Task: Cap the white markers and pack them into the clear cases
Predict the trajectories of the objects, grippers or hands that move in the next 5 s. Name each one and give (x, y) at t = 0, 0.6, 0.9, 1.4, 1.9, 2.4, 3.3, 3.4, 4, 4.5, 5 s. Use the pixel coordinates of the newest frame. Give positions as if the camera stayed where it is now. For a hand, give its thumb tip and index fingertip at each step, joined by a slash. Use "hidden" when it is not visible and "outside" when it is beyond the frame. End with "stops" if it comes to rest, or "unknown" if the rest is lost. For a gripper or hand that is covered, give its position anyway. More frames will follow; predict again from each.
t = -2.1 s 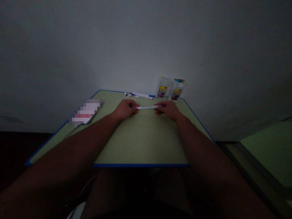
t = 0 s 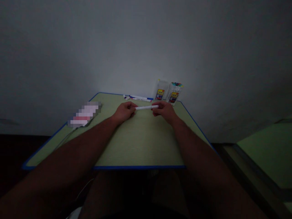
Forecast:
white marker with light pink ends: (147, 108) (146, 106) (146, 106) (151, 106) (172, 75) (166, 77) hidden hidden hidden (159, 88) (159, 88)
left hand: (136, 110)/(137, 108) (138, 113)/(139, 111) (139, 111)/(140, 109) (141, 113)/(142, 109) (142, 114)/(143, 111) (143, 114)/(144, 109) stops
right hand: (151, 110)/(153, 105) (152, 108)/(153, 104) (155, 103)/(154, 102) (161, 100)/(163, 100) (181, 65)/(184, 64) (173, 68)/(173, 67) unknown

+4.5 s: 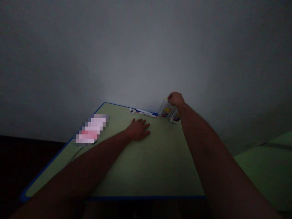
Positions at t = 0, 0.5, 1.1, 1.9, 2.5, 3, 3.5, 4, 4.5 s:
white marker with magenta end: (147, 114) (147, 114) (147, 114) (147, 114) (147, 114) (146, 114) (149, 120) (158, 127) (159, 128)
left hand: (150, 132)/(150, 125) (150, 132)/(150, 125) (150, 132)/(150, 125) (150, 132)/(150, 125) (147, 127)/(144, 125) (141, 123)/(138, 122) stops
right hand: (170, 101)/(168, 99) (170, 101)/(168, 99) (169, 101)/(168, 99) (171, 100)/(170, 97) (156, 116)/(156, 115) (151, 120)/(148, 116) (153, 123)/(151, 122) (157, 127)/(156, 127) (156, 128)/(159, 129)

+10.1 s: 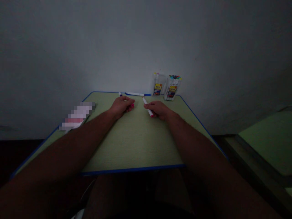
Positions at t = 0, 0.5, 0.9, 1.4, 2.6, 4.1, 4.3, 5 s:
white marker with magenta end: (148, 108) (149, 107) (150, 106) (147, 107) (144, 108) (143, 104) stops
left hand: (135, 101)/(131, 102) (134, 101)/(132, 102) (134, 101)/(132, 101) (133, 101)/(132, 103) (136, 104)/(135, 107) (137, 106)/(136, 105) stops
right hand: (142, 105)/(147, 109) (144, 106)/(147, 109) (147, 107)/(149, 109) (147, 107)/(149, 108) (146, 108)/(148, 109) (146, 106)/(148, 105) (146, 105)/(147, 99) (149, 105)/(148, 102)

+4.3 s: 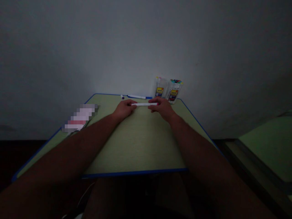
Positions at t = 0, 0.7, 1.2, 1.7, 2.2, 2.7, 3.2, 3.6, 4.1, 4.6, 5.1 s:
left hand: (137, 107)/(137, 105) (138, 109)/(136, 106) (140, 108)/(138, 106) (138, 107)/(137, 106) (137, 107)/(137, 106) (136, 108)/(137, 108) (136, 108)/(136, 109) (135, 108)/(136, 109) (136, 106)/(138, 107) (136, 107)/(138, 105) (140, 112)/(138, 105)
right hand: (147, 108)/(149, 102) (150, 107)/(150, 105) (150, 109)/(149, 107) (152, 105)/(153, 102) (157, 98)/(156, 98) (157, 103)/(157, 102) (156, 104)/(156, 103) (155, 104)/(156, 103) (157, 102)/(157, 103) (157, 101)/(158, 101) (162, 99)/(163, 100)

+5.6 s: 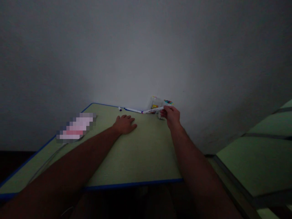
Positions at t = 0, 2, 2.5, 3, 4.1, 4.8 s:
white marker with magenta end: (154, 110) hidden (153, 103) (153, 104) hidden hidden
white marker with dark blue end: (133, 110) (133, 110) (133, 110) (133, 110) (134, 112) (144, 120)

